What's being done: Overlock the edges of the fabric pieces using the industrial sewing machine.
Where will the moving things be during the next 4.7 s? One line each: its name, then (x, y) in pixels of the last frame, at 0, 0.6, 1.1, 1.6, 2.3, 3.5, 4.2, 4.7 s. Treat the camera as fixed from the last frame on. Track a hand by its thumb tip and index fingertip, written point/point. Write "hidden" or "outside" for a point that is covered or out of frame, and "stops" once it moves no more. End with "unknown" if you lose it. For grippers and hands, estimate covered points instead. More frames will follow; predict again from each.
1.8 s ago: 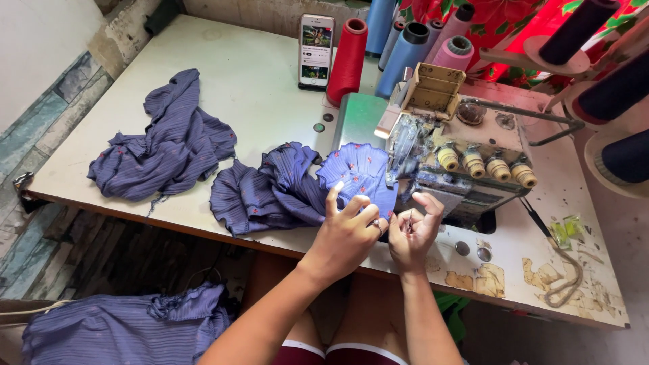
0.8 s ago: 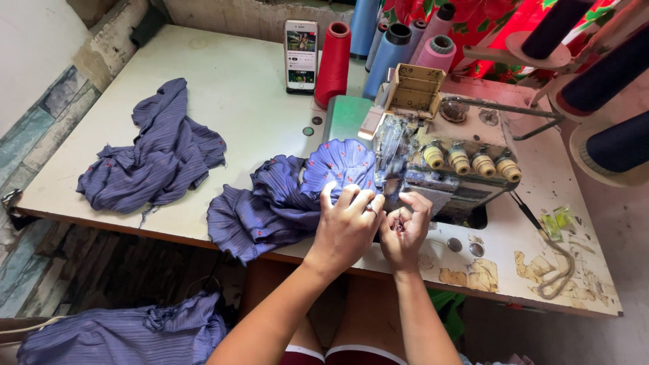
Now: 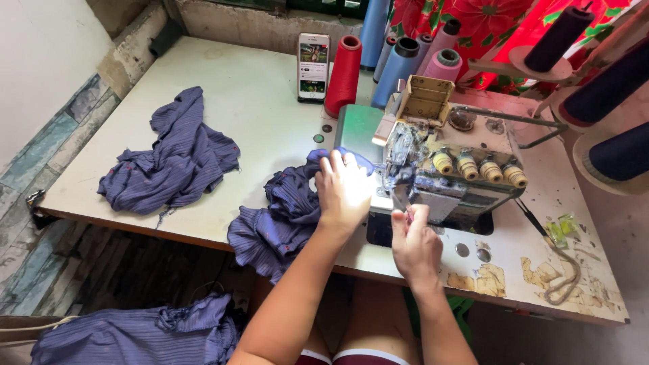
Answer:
purple ribbed garment with red print: (291, 208) (293, 212) (332, 214) (322, 225) (152, 307) (192, 312) stops
purple ribbed garment with red print: (172, 162) (172, 162) (172, 162) (172, 162) (172, 162) (172, 162) (151, 83) (213, 181)
small metal thread snips: (400, 205) (386, 180) (381, 181) (371, 183) (235, 165) (265, 317) (302, 307) (311, 313)
left hand: (364, 172)/(347, 159) (360, 176)/(356, 175) (306, 149)/(315, 151) (300, 170)/(284, 166) outside (167, 202)/(166, 191) (122, 2)/outside (212, 143)/(189, 137)
right hand: (398, 209)/(408, 219) (392, 196)/(398, 206) (395, 216)/(389, 211) (350, 160)/(349, 160) (231, 205)/(216, 183) (260, 321)/(261, 323) (293, 311)/(289, 307) (302, 315)/(298, 313)

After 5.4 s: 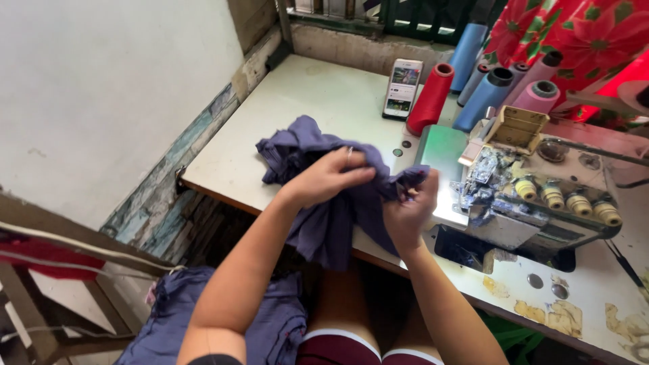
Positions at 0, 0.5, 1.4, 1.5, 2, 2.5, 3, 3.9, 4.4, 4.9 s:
purple ribbed garment with red print: (335, 193) (376, 202) (344, 177) (348, 178) (348, 185) (353, 182) (354, 176) (352, 181) (362, 183) (351, 184)
small metal thread snips: (408, 193) (541, 226) (484, 270) (499, 269) (474, 261) (453, 253) (462, 250) (464, 256) (470, 261) (467, 261)
left hand: (375, 173)/(378, 174) (290, 179)/(300, 158) (443, 272)/(442, 268) (430, 263)/(431, 265) (450, 199)/(438, 170) (461, 210)/(469, 195) (474, 191)/(480, 179) (392, 246)/(389, 243) (376, 299)/(376, 291) (359, 215)/(365, 205)
right hand: (383, 171)/(405, 179) (478, 208)/(488, 210) (428, 267)/(460, 275) (440, 272)/(471, 280) (448, 295)/(472, 311) (478, 242)/(455, 227) (469, 243)/(464, 223) (466, 239)/(470, 227) (457, 245)/(462, 234) (455, 246)/(462, 231)

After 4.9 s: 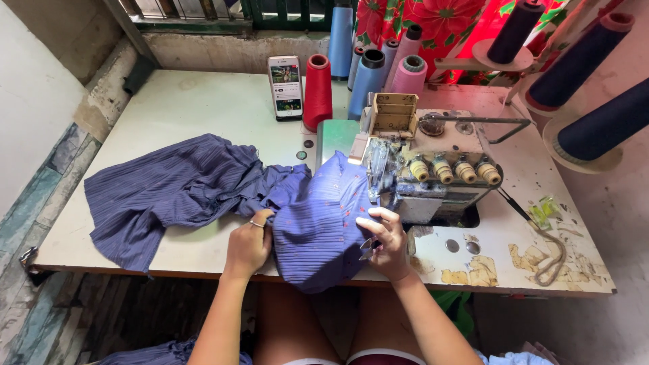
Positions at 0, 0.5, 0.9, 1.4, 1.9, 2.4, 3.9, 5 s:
small metal thread snips: (368, 248) (369, 241) (368, 242) (369, 243) (368, 243) (370, 243) (383, 237) (373, 243)
left hand: (268, 229)/(271, 217) (271, 234)/(270, 224) (271, 233)/(268, 223) (268, 232)/(264, 221) (260, 227)/(257, 219) (260, 224)/(255, 218) (298, 285)/(302, 271) (259, 230)/(263, 205)
right hand: (355, 237)/(358, 221) (366, 228)/(361, 216) (361, 228)/(363, 216) (353, 237)/(361, 216) (357, 235)/(361, 217) stops

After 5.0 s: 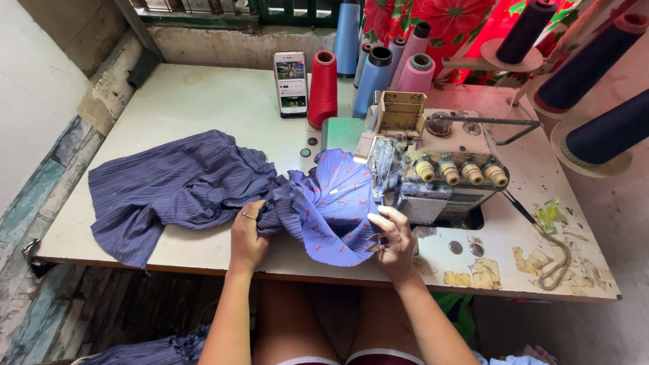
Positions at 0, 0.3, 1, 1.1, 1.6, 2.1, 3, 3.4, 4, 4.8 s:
left hand: (263, 227)/(268, 202) (285, 231)/(279, 203) (287, 326)/(297, 315) (291, 268)/(292, 251) (273, 223)/(277, 219) (273, 220)/(276, 222) (271, 226)/(275, 220) (274, 226)/(275, 218) (274, 224)/(274, 213) (366, 193)/(360, 173)
right hand: (365, 231)/(368, 215) (363, 235)/(366, 218) (362, 233)/(369, 220) (363, 233)/(370, 218) (366, 228)/(366, 216) (373, 227)/(366, 216) (370, 229)/(367, 217) (371, 228)/(368, 216) (367, 227)/(369, 217) (361, 225)/(382, 218)

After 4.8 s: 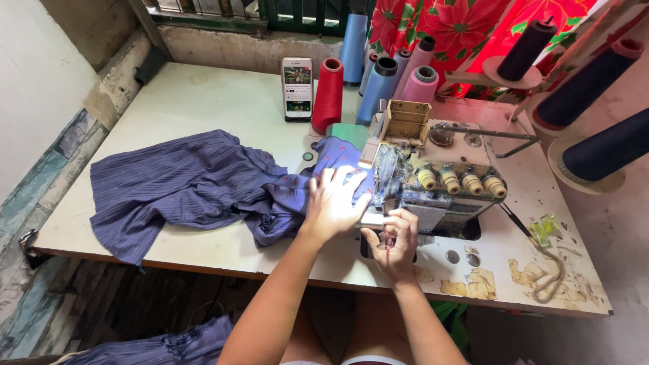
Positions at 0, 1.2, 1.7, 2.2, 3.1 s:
purple ribbed garment with red print: (243, 191) (249, 188) (243, 192) (217, 167) (216, 193)
small metal thread snips: (386, 240) (380, 196) (394, 236) (391, 237) (321, 235)
left hand: (369, 197)/(365, 178) (367, 239)/(366, 233) (270, 226)/(256, 236) (184, 126)/(181, 95) (220, 229)/(182, 221)
right hand: (364, 229)/(385, 222) (375, 202)/(395, 197) (388, 224)/(386, 227) (384, 224)/(383, 230) (308, 233)/(309, 231)

